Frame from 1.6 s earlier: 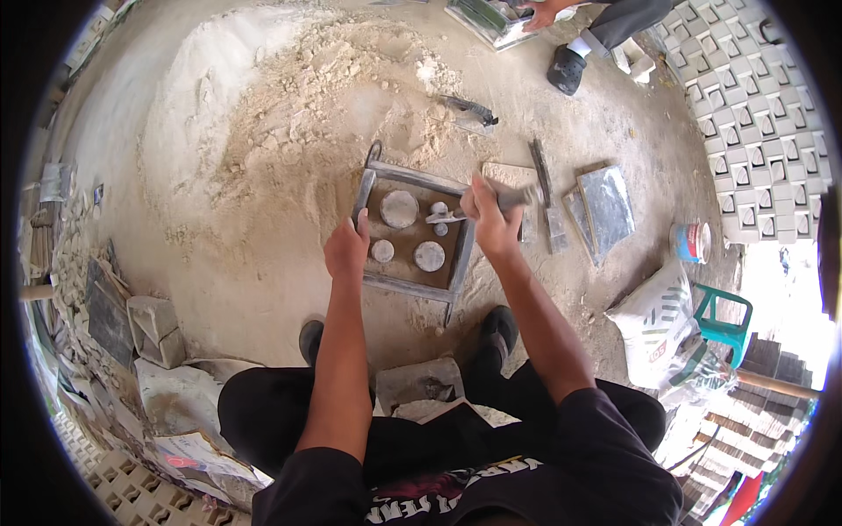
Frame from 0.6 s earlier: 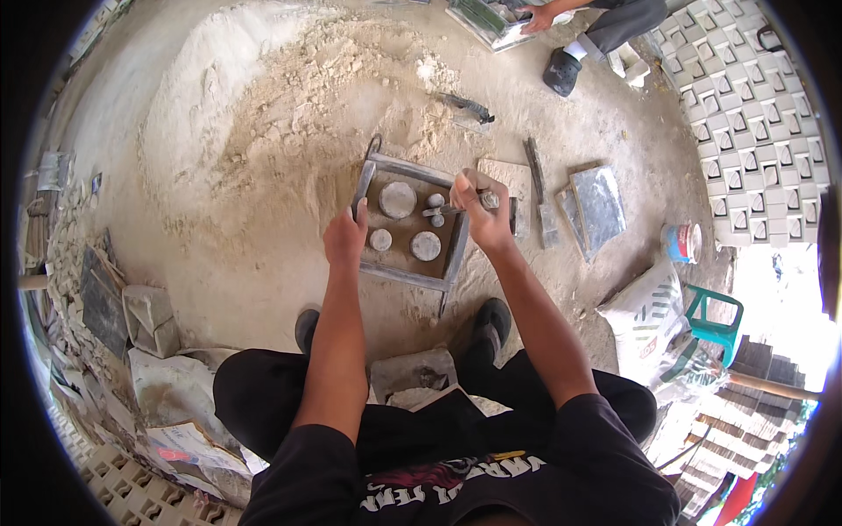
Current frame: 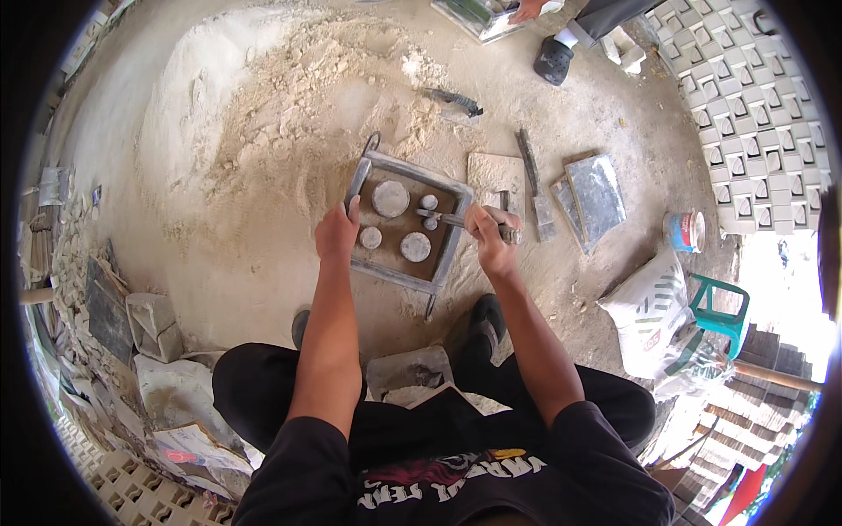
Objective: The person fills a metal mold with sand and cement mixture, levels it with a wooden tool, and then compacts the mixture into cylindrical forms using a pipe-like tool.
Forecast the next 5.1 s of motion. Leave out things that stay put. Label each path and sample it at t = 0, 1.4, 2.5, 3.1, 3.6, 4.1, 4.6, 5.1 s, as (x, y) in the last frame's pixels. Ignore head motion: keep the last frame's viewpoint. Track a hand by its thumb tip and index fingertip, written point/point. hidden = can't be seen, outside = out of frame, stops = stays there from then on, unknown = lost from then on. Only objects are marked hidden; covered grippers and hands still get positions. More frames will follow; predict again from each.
long-handled metal tamper: (460, 221) (429, 214) (460, 198) (500, 185) (471, 187) (476, 172) (451, 157) (507, 167)
right hand: (484, 202)/(485, 234) (421, 186)/(430, 214) (473, 169)/(481, 194) (568, 137)/(539, 175) (487, 149)/(479, 183) (515, 123)/(505, 164) (461, 112)/(460, 145) (480, 106)/(494, 135)

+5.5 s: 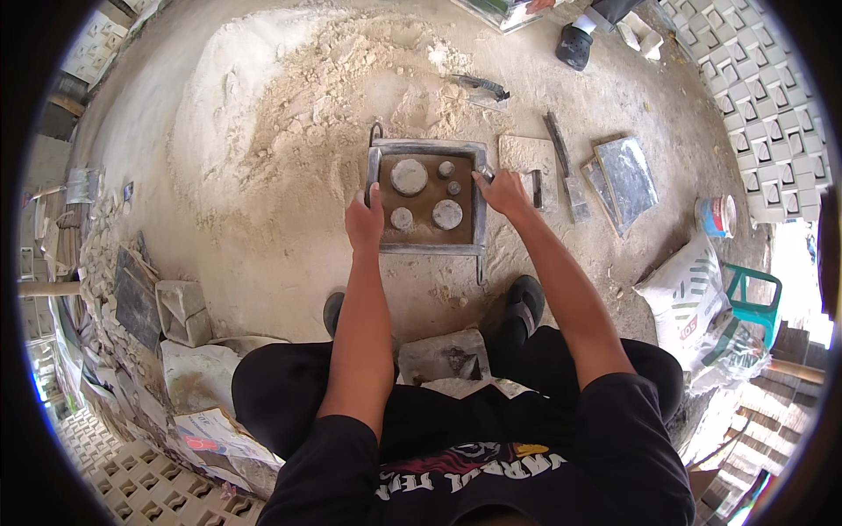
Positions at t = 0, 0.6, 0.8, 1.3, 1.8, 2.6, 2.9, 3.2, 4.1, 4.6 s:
long-handled metal tamper: (512, 197) (503, 204) (512, 219) (519, 224) (529, 199) (488, 255) (508, 266) (519, 233) (506, 205) (506, 205)
left hand: (377, 186)/(371, 204) (376, 182)/(365, 202) (376, 170)/(365, 190) (380, 177)/(376, 196) (387, 191)/(365, 197) (419, 204)/(442, 207) (447, 198)/(462, 201) (504, 172)/(507, 183) (426, 384)/(408, 382) (443, 419)/(429, 423)
right hand: (474, 175)/(496, 185) (470, 169)/(488, 183) (469, 167)/(490, 177) (478, 186)/(503, 191) (494, 165)/(509, 182) (598, 261)/(565, 251) (610, 281)/(576, 289) (540, 263)/(545, 281) (559, 366)/(564, 347) (487, 396)/(522, 363)

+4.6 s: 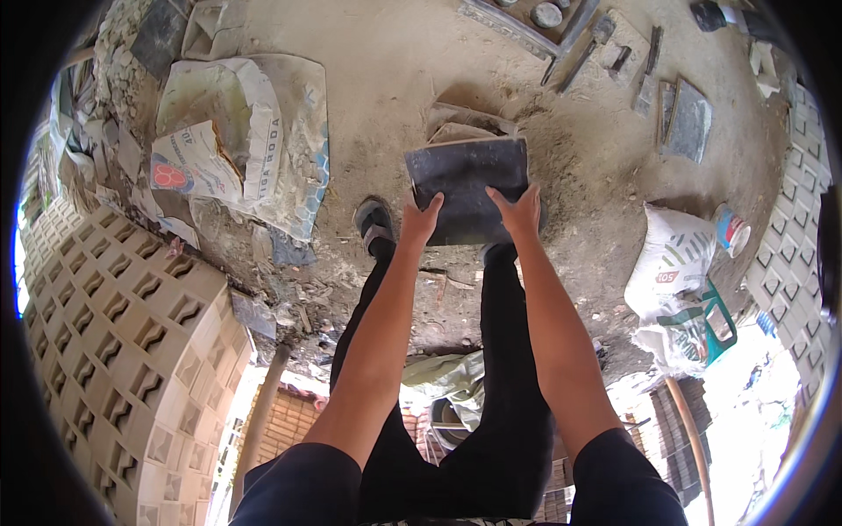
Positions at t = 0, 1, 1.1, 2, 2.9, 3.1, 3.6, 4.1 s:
dark square board: (468, 191) (460, 181) (460, 183) (461, 168) (457, 154) stops
left hand: (434, 199)/(415, 202) (434, 165)/(390, 163) (433, 163)/(399, 162) (436, 153)/(398, 147) (442, 170)/(431, 136) (451, 174)/(440, 137) unknown
right hand: (489, 190)/(530, 182) (481, 177)/(523, 179) (481, 182)/(517, 184) (485, 165)/(519, 163) (493, 179)/(519, 150) (504, 204)/(537, 171) (739, 398)/(770, 316) unknown

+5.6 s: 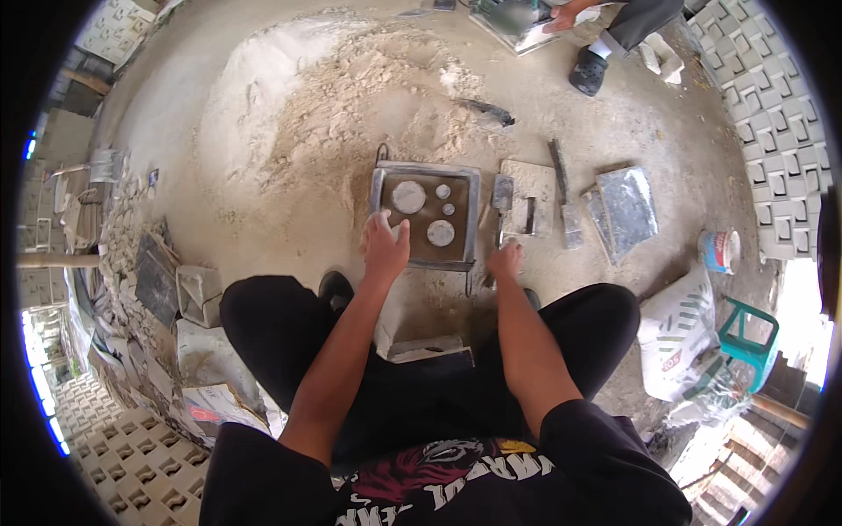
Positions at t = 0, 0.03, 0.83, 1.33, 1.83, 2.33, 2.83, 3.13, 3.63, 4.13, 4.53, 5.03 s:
long-handled metal tamper: (500, 224) (491, 227) (489, 171) (395, 211) (352, 200) (373, 180) (386, 197) (392, 198) (389, 212) (372, 229) (387, 236) (422, 222)
left hand: (398, 227)/(380, 215) (391, 228)/(371, 217) (366, 211)/(366, 219) (364, 210)/(368, 213) (345, 215)/(363, 213) (361, 213)/(371, 213) (359, 213)/(374, 210) (356, 211)/(373, 207) (355, 210)/(372, 204) (342, 212)/(359, 205) (337, 216)/(364, 208) (350, 213)/(368, 212)
right hand: (489, 249)/(501, 248) (483, 252)/(494, 251) (478, 189)/(484, 188) (410, 171)/(379, 201) (332, 186)/(364, 199) (353, 143)/(364, 165) (369, 161)/(373, 180) (379, 159)/(382, 181) (378, 181)/(381, 199) (347, 211)/(355, 216) (361, 224)/(369, 224) (404, 203)/(407, 205)

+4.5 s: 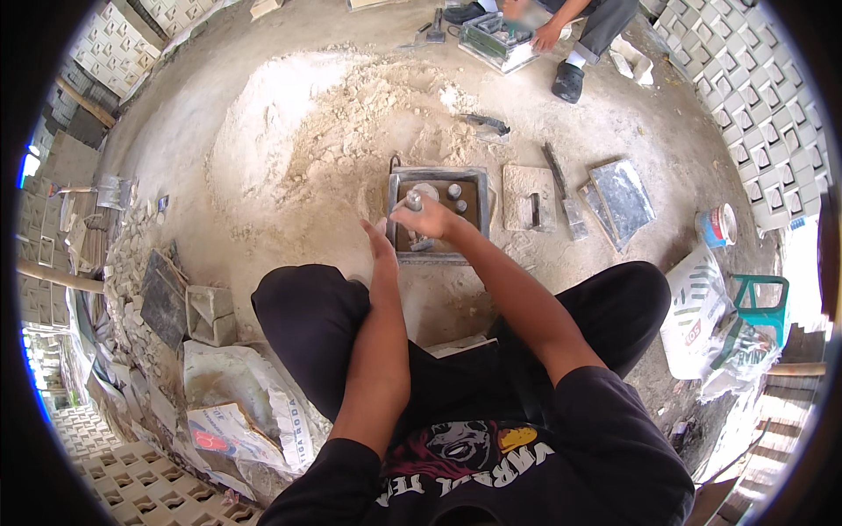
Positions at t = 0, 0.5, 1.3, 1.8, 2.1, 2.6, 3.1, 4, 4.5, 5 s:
long-handled metal tamper: (417, 220) (448, 211) (475, 217) (490, 215) (486, 217) (488, 214) (530, 177) (510, 199) (498, 246) (498, 246)
left hand: (361, 220)/(386, 216) (374, 218)/(389, 222) (409, 217)/(391, 216) (412, 221)/(391, 218) (410, 219)/(392, 219) (412, 221)/(393, 220) (439, 197)/(433, 193) (466, 194)/(457, 185) (453, 197)/(440, 179) (424, 183)/(408, 167)
right hand: (391, 212)/(397, 215) (429, 195)/(430, 200) (452, 201)/(455, 208) (476, 197)/(488, 213) (470, 199)/(474, 208) (471, 196)/(482, 207) (531, 128)/(533, 157) (500, 202)/(506, 205) (518, 206)/(530, 200) (517, 184)/(529, 195)

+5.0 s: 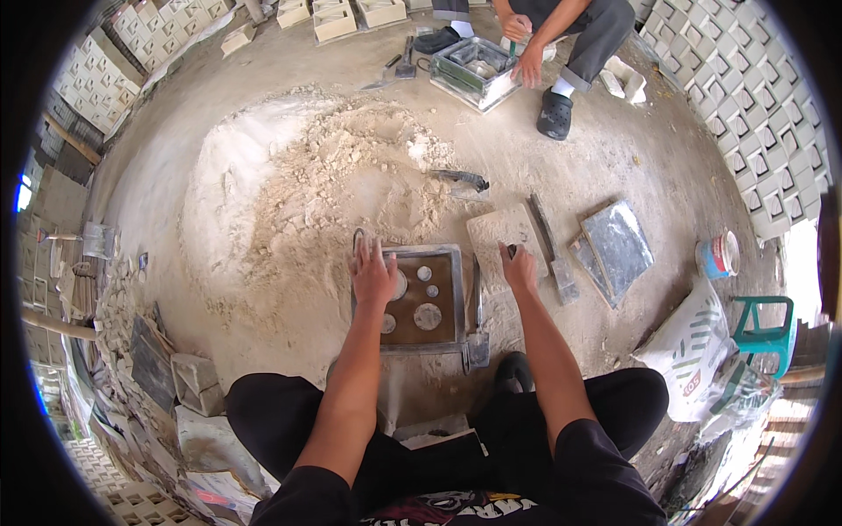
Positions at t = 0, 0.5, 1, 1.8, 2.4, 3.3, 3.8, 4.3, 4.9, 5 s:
wooden float with handle: (507, 246) (470, 210) (384, 195) (380, 194) (456, 216) (493, 296) (508, 258) (429, 204) (362, 193) (360, 195)
left hand: (392, 257)/(373, 238) (385, 261)/(355, 248) (387, 263)/(358, 250) (388, 264)/(359, 251) (385, 255)/(357, 243) (454, 300)/(446, 279) (404, 265)/(398, 256) (370, 242)/(356, 239) (365, 246)/(352, 243) (363, 245)/(351, 243)
right hand: (499, 245)/(512, 253) (466, 219)/(479, 209) (378, 194)/(393, 191) (384, 191)/(400, 190) (469, 215)/(484, 209) (479, 300)/(482, 280) (496, 249)/(508, 245) (424, 205)/(438, 197) (353, 190)/(365, 189) (353, 193)/(365, 191)

